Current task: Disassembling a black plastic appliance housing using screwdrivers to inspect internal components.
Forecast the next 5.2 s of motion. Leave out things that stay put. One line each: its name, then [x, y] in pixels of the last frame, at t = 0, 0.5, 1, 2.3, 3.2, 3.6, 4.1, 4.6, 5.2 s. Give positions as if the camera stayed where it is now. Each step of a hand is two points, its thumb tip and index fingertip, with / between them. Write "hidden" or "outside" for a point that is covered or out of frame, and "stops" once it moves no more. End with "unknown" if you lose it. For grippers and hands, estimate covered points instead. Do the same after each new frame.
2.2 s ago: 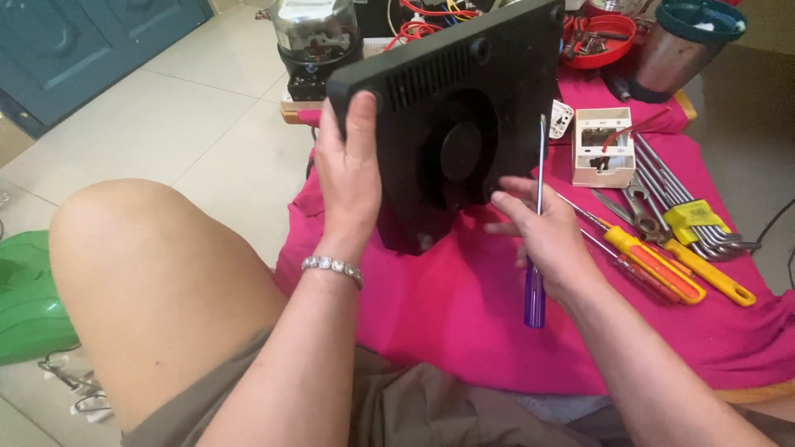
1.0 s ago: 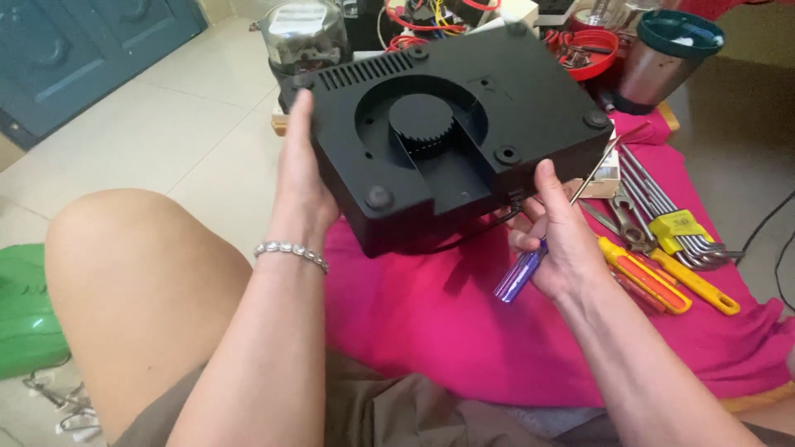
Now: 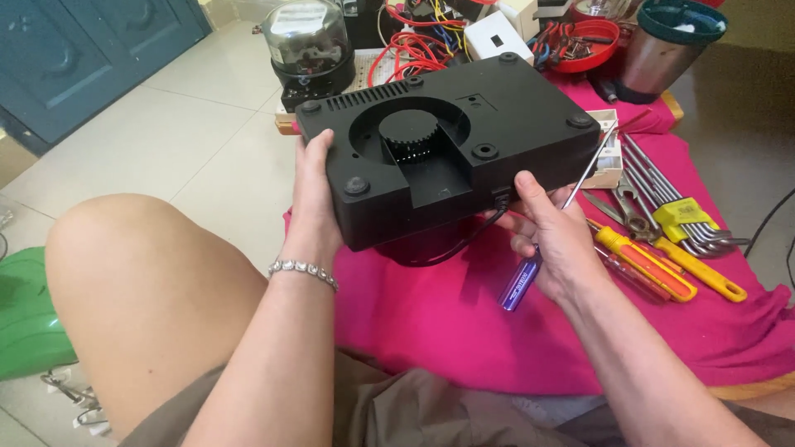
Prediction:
black plastic appliance housing: [445, 149] [438, 140] [438, 135] [440, 139] [445, 150] [450, 141] [443, 144] [443, 146] [443, 120]
purple-handled screwdriver: [550, 231] [550, 222] [549, 212] [534, 211] [570, 235] [573, 236] [581, 226] [584, 208] [574, 223]
left hand: [327, 121]/[308, 123] [310, 119]/[319, 129] [307, 116]/[313, 131] [311, 114]/[317, 128] [332, 125]/[305, 115] [337, 131]/[299, 101] [333, 129]/[302, 113] [347, 128]/[344, 135] [353, 140]/[324, 93]
right hand: [524, 173]/[529, 187] [509, 179]/[518, 172] [510, 172]/[518, 164] [495, 173]/[506, 171] [597, 142]/[553, 172] [588, 170]/[561, 182] [564, 166]/[576, 177] [580, 133]/[561, 162] [560, 151]/[549, 172]

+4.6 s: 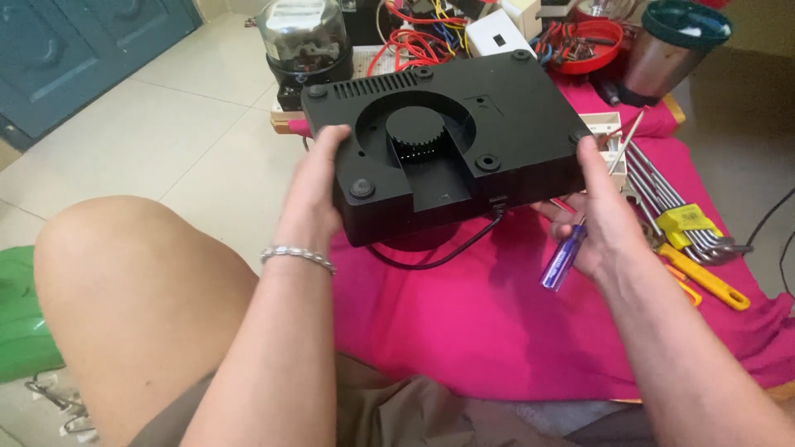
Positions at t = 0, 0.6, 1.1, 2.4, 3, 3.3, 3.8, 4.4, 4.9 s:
black plastic appliance housing: [445, 147] [445, 120] [470, 132] [450, 124] [472, 140] [471, 137] [442, 120] [445, 130] [440, 130]
purple-handled screwdriver: [588, 211] [577, 226] [588, 238] [600, 246] [591, 260] [589, 260] [608, 196] [635, 223] [626, 211]
left hand: [346, 127]/[343, 134] [353, 140]/[323, 92] [372, 133]/[345, 93] [337, 118]/[316, 108] [370, 137]/[350, 128] [365, 137]/[351, 153] [328, 140]/[333, 142] [310, 139]/[322, 152] [304, 147]/[317, 157]
right hand: [585, 135]/[563, 164] [564, 153]/[552, 174] [561, 185]/[576, 189] [568, 211]/[577, 190] [562, 234]/[574, 209] [552, 230]/[576, 197] [562, 166]/[580, 134] [572, 192]/[591, 156] [569, 182]/[587, 147]

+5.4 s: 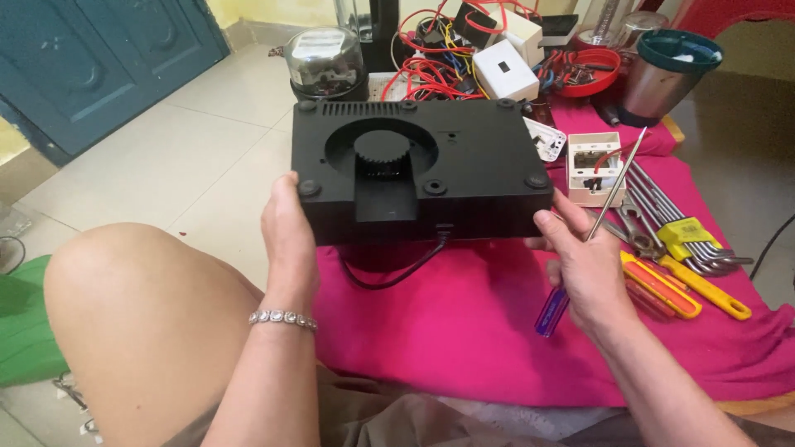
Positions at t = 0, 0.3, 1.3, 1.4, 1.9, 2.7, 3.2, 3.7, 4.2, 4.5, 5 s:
black plastic appliance housing: [422, 171] [433, 164] [444, 158] [445, 157] [439, 156] [437, 152] [432, 152] [426, 151] [419, 145] [422, 145] [450, 154]
purple-handled screwdriver: [588, 243] [595, 235] [505, 258] [498, 258] [490, 245] [479, 224] [450, 211] [454, 202] [455, 190] [466, 212] [580, 284]
left hand: [299, 168]/[314, 175] [311, 161]/[331, 142] [384, 172]/[335, 128] [388, 178]/[335, 128] [388, 193]/[326, 133] [381, 192]/[324, 133] [369, 189]/[327, 132] [364, 192]/[330, 135] [364, 192]/[329, 133] [367, 190]/[336, 131] [369, 188]/[337, 133]
right hand: [539, 216]/[552, 188] [562, 202]/[567, 185] [490, 266]/[479, 242] [482, 258]/[468, 243] [470, 240]/[455, 225] [469, 227]/[455, 219] [441, 214]/[415, 198] [445, 207]/[424, 200] [448, 194]/[432, 192] [458, 216]/[450, 215] [574, 295]/[560, 283]

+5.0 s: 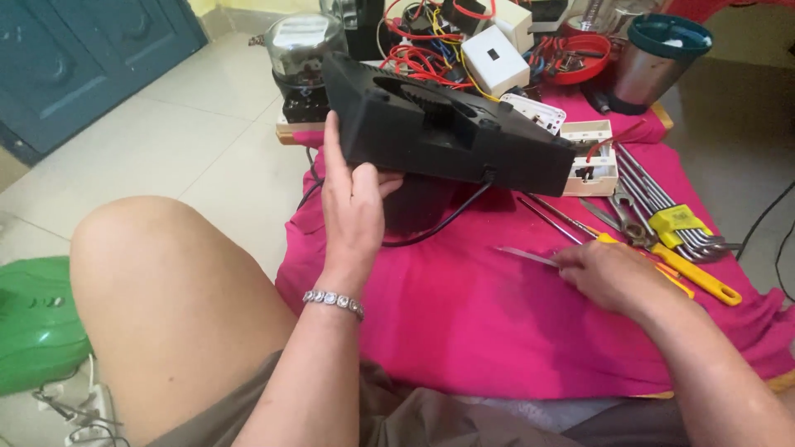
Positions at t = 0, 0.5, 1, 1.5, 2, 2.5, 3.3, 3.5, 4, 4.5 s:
black plastic appliance housing: [447, 137] [450, 137] [450, 135] [451, 131] [440, 128] [427, 128] [421, 117] [436, 126] [426, 128] [413, 142]
purple-handled screwdriver: [574, 266] [681, 306] stops
small orange tester screwdriver: [658, 266] [661, 265] [663, 265] [652, 201] [421, 176] [366, 171] [359, 164] [357, 167] [421, 125] [400, 144]
left hand: [366, 173]/[331, 117] [363, 171]/[330, 116] [360, 169]/[328, 117] [360, 168]/[329, 117] [359, 167]/[325, 118] [356, 170]/[324, 120] [366, 174]/[324, 117] [371, 175]/[325, 114] [337, 168]/[325, 144] [264, 149]/[303, 168]
right hand: [569, 276]/[555, 265] [610, 236]/[616, 236] [623, 248]/[626, 245] [644, 198]/[657, 199] [434, 178]/[416, 157] [404, 165]/[399, 158] [398, 160]/[393, 157] [399, 163]/[387, 171] [435, 125]/[435, 122] [404, 170]/[393, 152]

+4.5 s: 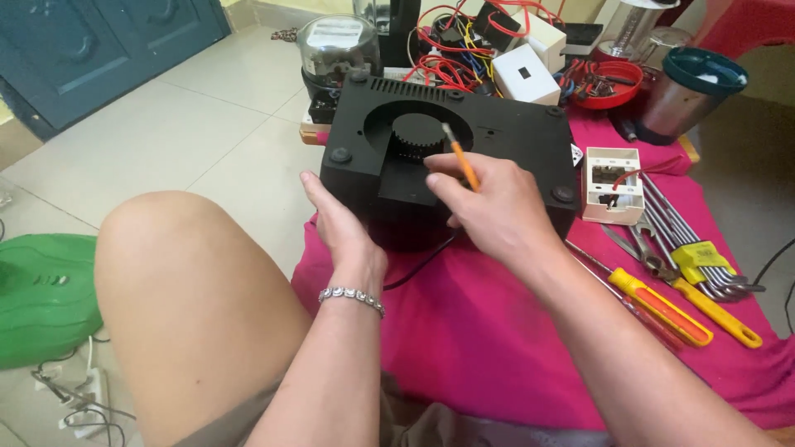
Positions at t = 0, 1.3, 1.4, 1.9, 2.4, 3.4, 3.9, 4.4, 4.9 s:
black plastic appliance housing: [447, 159] [482, 158] [479, 167] [486, 193] [483, 170] [482, 164] [486, 162] [486, 147] [490, 151]
small orange tester screwdriver: [470, 174] [601, 265] [600, 270] [595, 299] [584, 266] [582, 263] [589, 251] [602, 312] [601, 311]
left hand: [299, 153]/[329, 174] [349, 167]/[339, 157] [353, 166]/[338, 159] [351, 152]/[312, 143] [552, 254]/[510, 163] [571, 217]/[516, 150] [556, 202]/[507, 149] [583, 168]/[532, 125] [588, 172]/[539, 129]
right hand: [438, 188]/[427, 168] [590, 205]/[571, 217] [590, 213]/[570, 225] [587, 255]/[561, 256] [585, 211]/[564, 231] [559, 247]/[568, 217] [559, 243]/[551, 216] [606, 244]/[547, 235] [603, 257]/[568, 217]

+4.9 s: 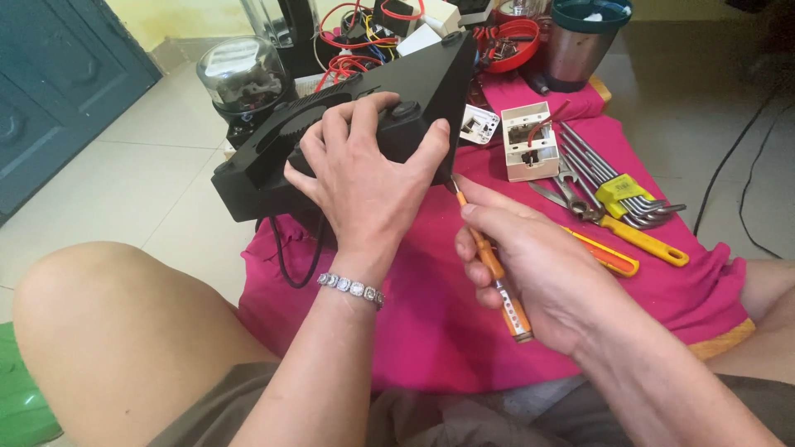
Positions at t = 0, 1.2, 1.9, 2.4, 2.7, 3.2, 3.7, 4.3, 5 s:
black plastic appliance housing: [353, 134] [352, 146] [363, 152] [356, 154] [355, 151] [353, 152] [351, 151] [347, 154] [356, 151]
purple-handled screwdriver: [568, 270] [568, 270] [568, 270] [568, 270] [568, 270] [568, 270] [568, 270] [568, 270] [564, 243]
small orange tester screwdriver: [491, 258] [518, 267] [532, 287] [499, 277] [517, 270] [533, 241] [532, 244] [553, 207] [554, 187]
left hand: [444, 133]/[395, 103] [465, 165]/[418, 133] [480, 200]/[443, 163] [460, 186]/[434, 162] [438, 201]/[388, 141] [435, 207]/[390, 149] [436, 206]/[389, 150] [425, 202]/[381, 152] [408, 191]/[382, 157]
right hand: [472, 208]/[452, 178] [484, 225]/[466, 213] [499, 243]/[504, 248] [481, 230]/[475, 219] [488, 225]/[473, 220] [490, 219]/[474, 236] [485, 212]/[469, 235] [539, 210]/[519, 197] [542, 241]/[547, 242]

